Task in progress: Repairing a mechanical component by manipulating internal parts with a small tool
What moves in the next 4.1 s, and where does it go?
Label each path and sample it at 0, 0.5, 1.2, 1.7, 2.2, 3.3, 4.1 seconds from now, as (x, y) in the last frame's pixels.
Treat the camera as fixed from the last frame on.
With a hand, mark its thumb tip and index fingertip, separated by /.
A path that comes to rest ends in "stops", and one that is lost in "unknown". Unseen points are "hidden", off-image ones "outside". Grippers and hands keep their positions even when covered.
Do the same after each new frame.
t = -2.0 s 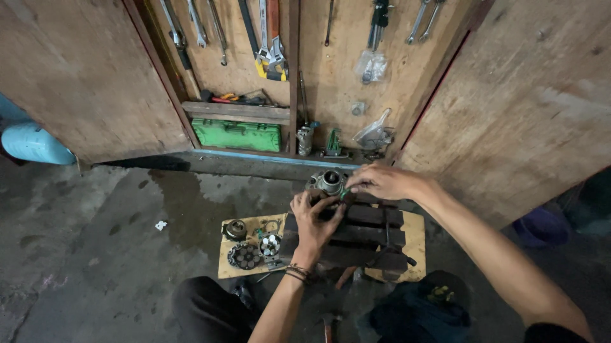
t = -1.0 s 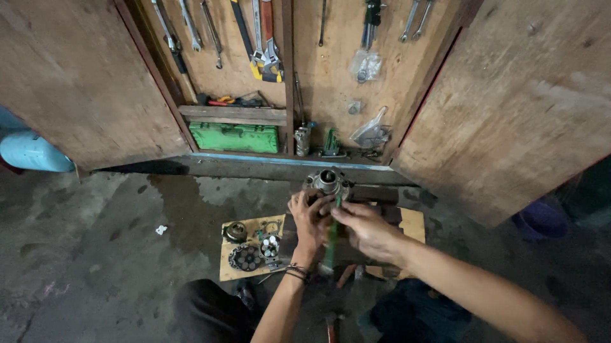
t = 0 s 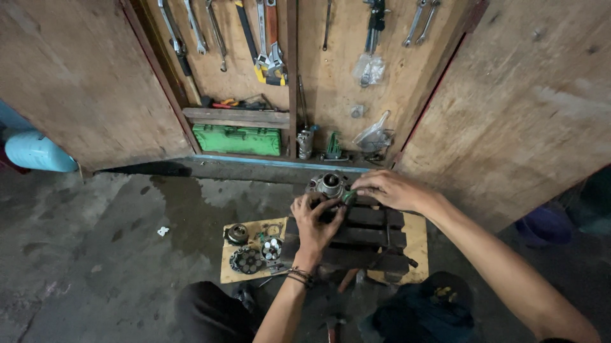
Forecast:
green-handled wrench: (353, 193) (351, 190) (349, 193) (348, 195) (308, 219) (352, 197) (330, 235)
left hand: (340, 204)/(339, 199) (345, 207)/(338, 202) (343, 208)/(337, 203) (342, 208)/(338, 204) (323, 204)/(328, 197) (342, 209)/(340, 203) (337, 213)/(338, 200)
right hand: (360, 189)/(348, 189) (355, 187)/(344, 188) (354, 191)/(343, 190) (354, 194)/(349, 195) (327, 194)/(326, 205) (366, 191)/(351, 191) (333, 209)/(328, 211)

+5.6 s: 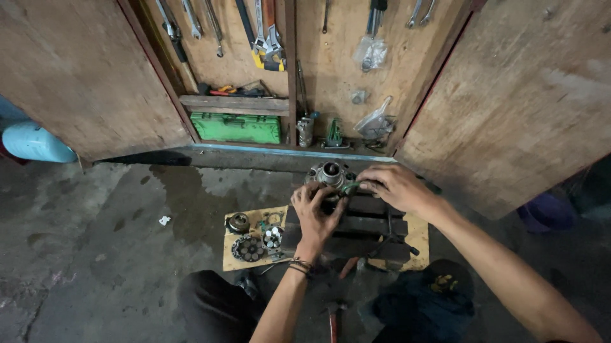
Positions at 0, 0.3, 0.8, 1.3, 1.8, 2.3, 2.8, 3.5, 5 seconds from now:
green-handled wrench: (354, 186) (355, 191) (320, 212) (359, 188) (355, 185) (350, 183) (344, 223) (358, 227) (352, 185)
right hand: (363, 183)/(356, 180) (362, 193)/(360, 192) (321, 187)/(317, 193) (371, 191)/(360, 174) (374, 186)/(357, 175) (364, 175)/(349, 173) (333, 203)/(343, 193) (347, 215)/(344, 208) (361, 181)/(351, 175)

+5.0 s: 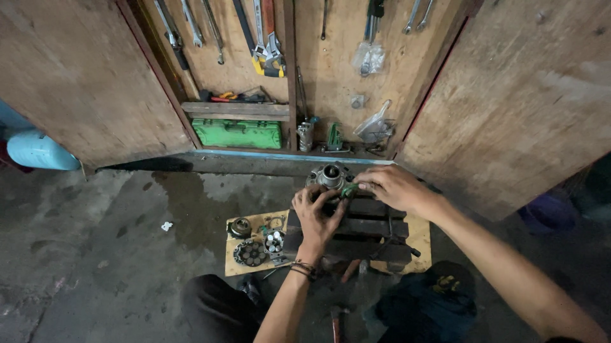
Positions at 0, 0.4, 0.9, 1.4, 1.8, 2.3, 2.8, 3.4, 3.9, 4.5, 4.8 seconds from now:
green-handled wrench: (352, 187) (350, 186) (348, 184) (344, 183) (341, 185) (343, 220) (352, 221) (352, 186) (349, 187) (343, 186) (349, 228)
right hand: (361, 183)/(351, 177) (362, 179)/(350, 176) (358, 175)/(348, 178) (347, 174)/(356, 177) (344, 168)/(350, 173) (335, 199)/(343, 194) (338, 199)/(335, 212) (361, 184)/(348, 180) (358, 185)/(350, 184) (344, 177)/(342, 176) (339, 200)/(336, 208)

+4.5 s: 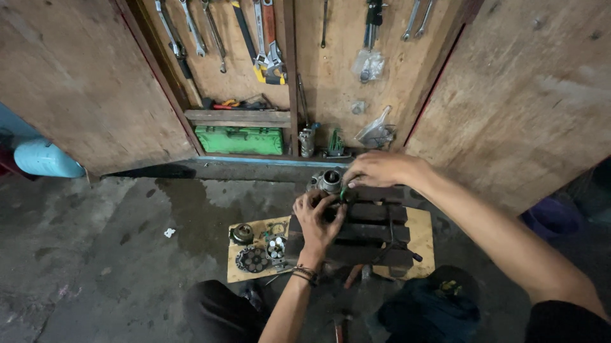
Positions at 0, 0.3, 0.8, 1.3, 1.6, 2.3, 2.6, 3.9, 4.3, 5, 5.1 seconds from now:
green-handled wrench: (346, 191) (351, 232) (349, 233) (354, 191) (352, 191) (348, 188) (348, 190) (353, 197) (329, 229) (358, 194) (357, 195)
left hand: (344, 203)/(337, 199) (344, 211)/(340, 199) (344, 209)/(341, 199) (346, 207)/(341, 199) (346, 205)/(341, 198) (346, 205)/(339, 199) (345, 205)/(339, 200) (344, 207)/(339, 200) (327, 204)/(332, 194) (345, 207)/(341, 199) (345, 208)/(341, 201)
right hand: (346, 182)/(345, 181) (341, 204)/(338, 213) (340, 204)/(338, 199) (363, 190)/(356, 190) (360, 185)/(350, 186) (354, 184)/(346, 185) (356, 186)/(347, 186) (362, 199)/(359, 199) (331, 204)/(325, 208) (364, 193)/(360, 197) (366, 194)/(360, 190)

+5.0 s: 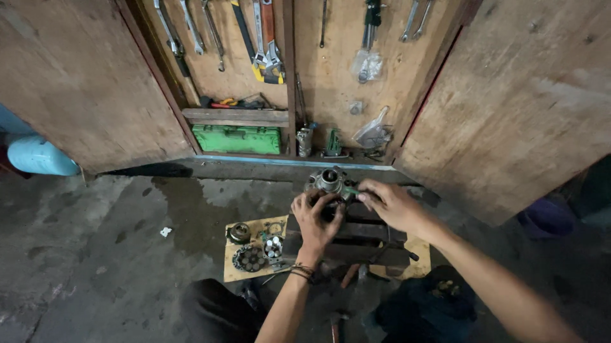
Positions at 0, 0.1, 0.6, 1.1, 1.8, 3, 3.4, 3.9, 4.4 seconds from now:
green-handled wrench: (357, 191) (356, 193) (354, 194) (351, 194) (348, 193) (317, 222) (350, 236) (351, 192) (347, 192)
right hand: (363, 191)/(359, 194) (364, 191)/(359, 188) (362, 189)/(351, 186) (358, 189)/(346, 186) (352, 190)/(344, 190) (328, 196)/(326, 204) (340, 211)/(334, 223) (358, 189)/(347, 183) (355, 189)/(348, 187)

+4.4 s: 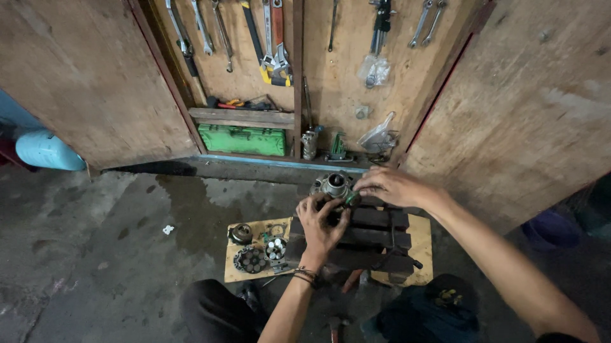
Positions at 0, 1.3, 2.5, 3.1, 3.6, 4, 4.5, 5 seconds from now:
green-handled wrench: (354, 195) (339, 232) (354, 197) (371, 235) (324, 230) (361, 206) (357, 197) (353, 197)
left hand: (349, 209)/(343, 202) (341, 212)/(344, 198) (347, 210)/(340, 202) (345, 212)/(341, 202) (331, 208)/(331, 203) (349, 213)/(344, 203) stops
right hand: (362, 192)/(355, 190) (337, 208)/(333, 208) (359, 192)/(349, 190) (350, 216)/(350, 225) (334, 205)/(326, 212) (368, 206)/(364, 199) (366, 194)/(354, 187) (359, 193)/(350, 193)

